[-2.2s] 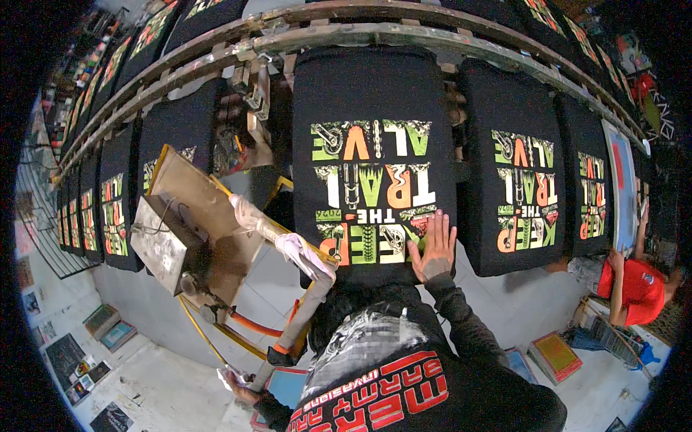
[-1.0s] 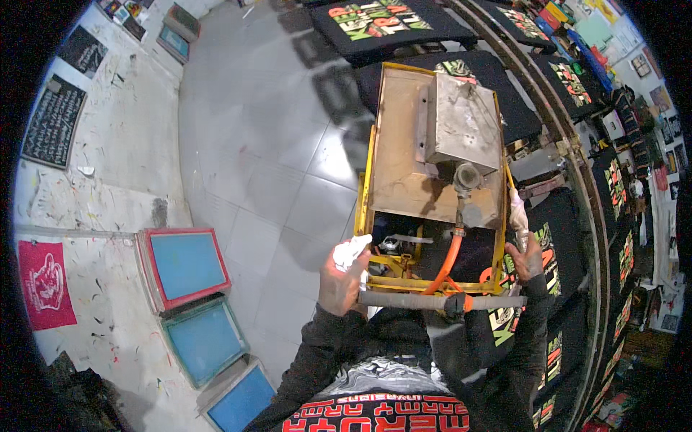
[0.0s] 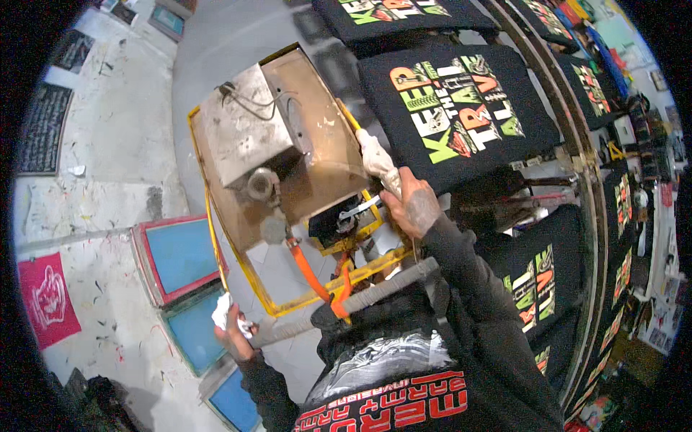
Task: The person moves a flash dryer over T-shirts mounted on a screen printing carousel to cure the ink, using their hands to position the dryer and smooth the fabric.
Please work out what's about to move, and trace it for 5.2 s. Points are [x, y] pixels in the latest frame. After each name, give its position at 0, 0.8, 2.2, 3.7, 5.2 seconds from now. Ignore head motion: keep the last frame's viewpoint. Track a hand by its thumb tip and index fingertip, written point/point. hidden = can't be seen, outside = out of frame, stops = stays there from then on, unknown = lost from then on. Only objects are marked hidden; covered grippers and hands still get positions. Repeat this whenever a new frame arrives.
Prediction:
flash dryer with yellow frame: [276, 157] [256, 50] outside outside outside
crumpled white rag: [227, 314] [178, 151] [234, 35] [258, 22] [249, 29]
left hand: [232, 304]/[230, 306] [186, 146]/[186, 147] [240, 34]/[239, 37] [265, 22]/[265, 24] [242, 30]/[248, 27]
right hand: [385, 194]/[400, 183] [346, 77]/[359, 72] [387, 77]/[397, 74] [410, 77]/[420, 75] [416, 68]/[424, 69]

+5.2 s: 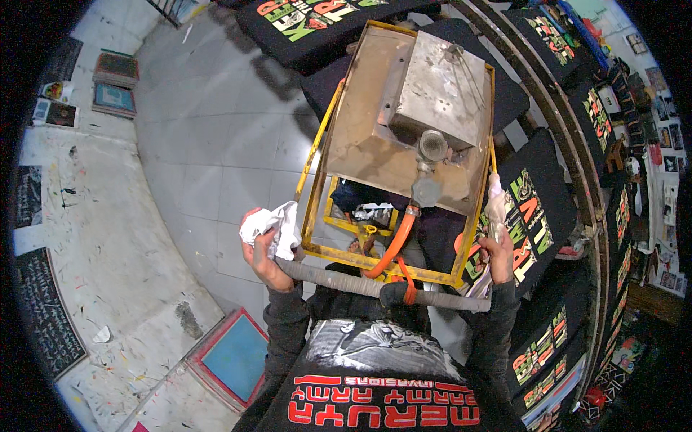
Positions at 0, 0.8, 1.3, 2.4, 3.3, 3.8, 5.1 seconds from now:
flash dryer with yellow frame: [416, 124] [422, 124] [418, 125] [310, 141] [295, 57] [297, 15] [304, 23]
crumpled white rag: [272, 228] [270, 225] [273, 223] [234, 300] [197, 164] [186, 93] [171, 99]
left hand: [265, 235]/[266, 219] [263, 236]/[263, 219] [260, 231]/[268, 216] [233, 298]/[233, 289] [191, 164]/[196, 154] [179, 92]/[190, 89] [165, 92]/[174, 89]
right hand: [483, 239]/[485, 227] [481, 240]/[483, 229] [484, 235]/[490, 231] [430, 199]/[438, 184] [402, 108]/[411, 102] [379, 74]/[390, 73] [404, 162]/[434, 147]

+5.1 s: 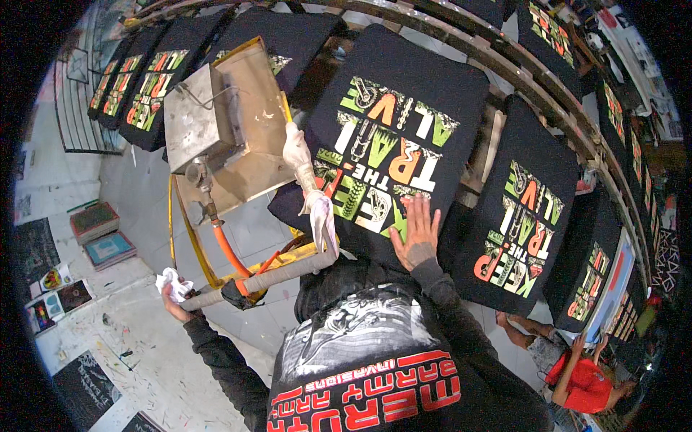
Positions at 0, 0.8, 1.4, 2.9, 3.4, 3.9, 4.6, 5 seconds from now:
flash dryer with yellow frame: [225, 135] [221, 134] [221, 131] [197, 143] [196, 139] [187, 149] [150, 175] [150, 175]
crumpled white rag: [173, 284] [176, 286] [175, 284] [193, 165] [191, 163] [184, 265] [153, 334] [179, 338]
left hand: [165, 285]/[168, 273] [167, 288]/[169, 276] [167, 288]/[169, 275] [187, 178]/[170, 169] [185, 171]/[167, 162] [175, 281]/[178, 281] [121, 335]/[134, 333] [171, 334]/[167, 322]
right hand: [396, 229]/[416, 200] [407, 229]/[421, 203] [403, 237]/[415, 204] [312, 213]/[304, 163] [335, 217]/[312, 160] [306, 198]/[317, 147] [215, 327]/[203, 295] [207, 359]/[191, 344]

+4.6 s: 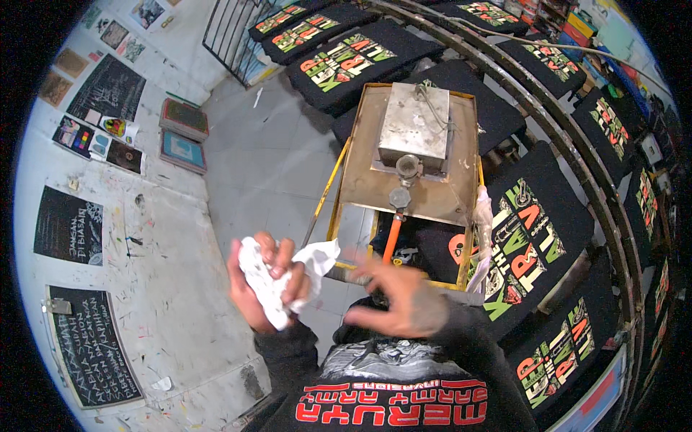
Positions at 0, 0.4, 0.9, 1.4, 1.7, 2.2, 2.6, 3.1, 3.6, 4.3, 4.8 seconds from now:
flash dryer with yellow frame: [411, 149] [411, 149] [392, 149] [342, 179] [303, 170] [301, 122] [296, 90] [307, 62] [318, 62] [323, 85] [321, 85]
crumpled white rag: [281, 274] [300, 294] [306, 242] [285, 311] [263, 308] [248, 250] [238, 182] [231, 147] [227, 145] [222, 153] [221, 152]
left hand: [226, 247]/[258, 259] [276, 283]/[277, 269] [316, 243]/[308, 236] [295, 312]/[289, 304] [264, 303]/[260, 300] [244, 240]/[248, 243] [234, 170]/[241, 179] [231, 136]/[234, 140] [230, 136]/[231, 142] [221, 142]/[222, 148] [221, 141]/[224, 149]
right hand: [363, 306]/[366, 273] [343, 332]/[331, 310] [464, 249]/[488, 234] [452, 263]/[471, 245] [411, 243]/[428, 220] [390, 183]/[409, 166] [373, 138]/[391, 124] [347, 122]/[366, 112] [346, 127]/[365, 118] [397, 170]/[415, 153] [395, 190]/[416, 168]

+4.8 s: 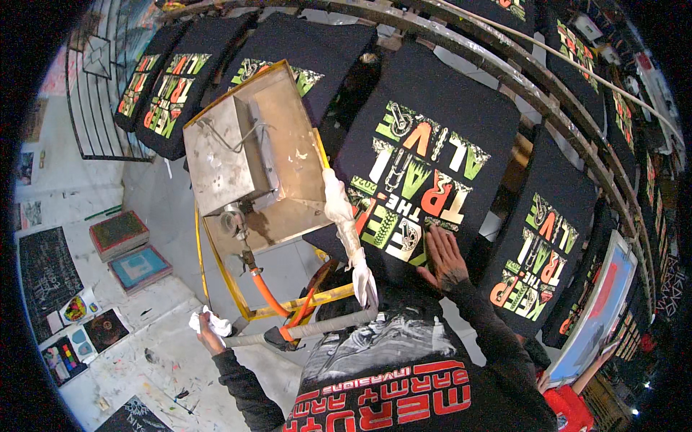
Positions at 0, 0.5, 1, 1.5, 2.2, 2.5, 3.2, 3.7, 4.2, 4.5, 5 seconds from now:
flash dryer with yellow frame: [251, 171] [256, 167] [240, 176] [250, 171] [245, 152] [248, 153] [239, 159] [256, 153] [254, 155] [239, 167] [234, 203]
crumpled white rag: [209, 322] [212, 319] [221, 326] [206, 317] [197, 295] [199, 298] [195, 288] [196, 263] [204, 254] [204, 253] [195, 284]
left hand: [198, 313]/[206, 312] [203, 315]/[205, 314] [214, 326]/[211, 322] [203, 313]/[197, 308] [194, 290]/[189, 285] [194, 292]/[191, 288] [186, 282]/[188, 278] [191, 238]/[198, 247] [189, 229]/[207, 244] [193, 231]/[207, 242] [184, 270]/[199, 270]
right hand: [421, 268]/[432, 233] [396, 254]/[406, 219] [355, 247]/[371, 209] [376, 266]/[391, 240] [372, 253]/[382, 226] [373, 256]/[386, 228] [347, 218]/[347, 230] [357, 207]/[356, 220] [355, 202]/[350, 213] [363, 207]/[367, 217] [342, 266]/[358, 250]

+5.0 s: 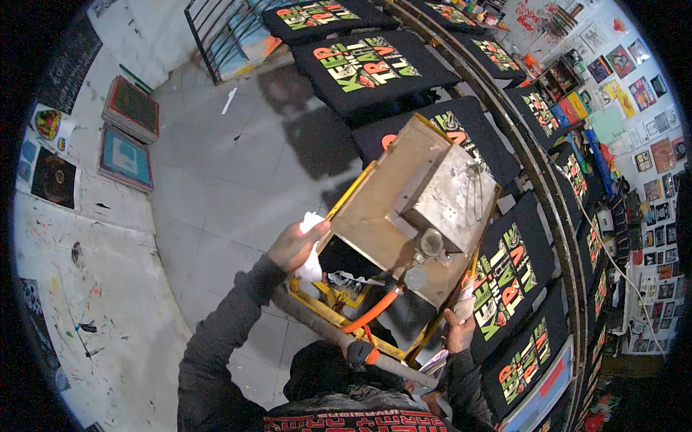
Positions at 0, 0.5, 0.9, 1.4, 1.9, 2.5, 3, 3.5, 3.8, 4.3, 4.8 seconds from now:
flash dryer with yellow frame: [424, 213] [344, 161] [350, 121] [358, 83] [357, 69] [351, 68] [358, 62] stops
crumpled white rag: [311, 248] [247, 248] [268, 191] [266, 127] [244, 108] [260, 113] [274, 99] [267, 98] stops
left hand: [325, 226]/[322, 237] [250, 219]/[253, 237] [268, 161]/[270, 180] [277, 102]/[275, 116] [258, 84]/[253, 97] [270, 92]/[268, 104] [284, 79]/[279, 96] [279, 80]/[275, 94] stops
right hand: [449, 310]/[457, 304] [423, 246]/[426, 238] [427, 189]/[431, 190] [415, 144]/[412, 148] [392, 116]/[400, 124] [404, 127]/[409, 128] [414, 126]/[417, 132] [408, 125]/[410, 128] stops

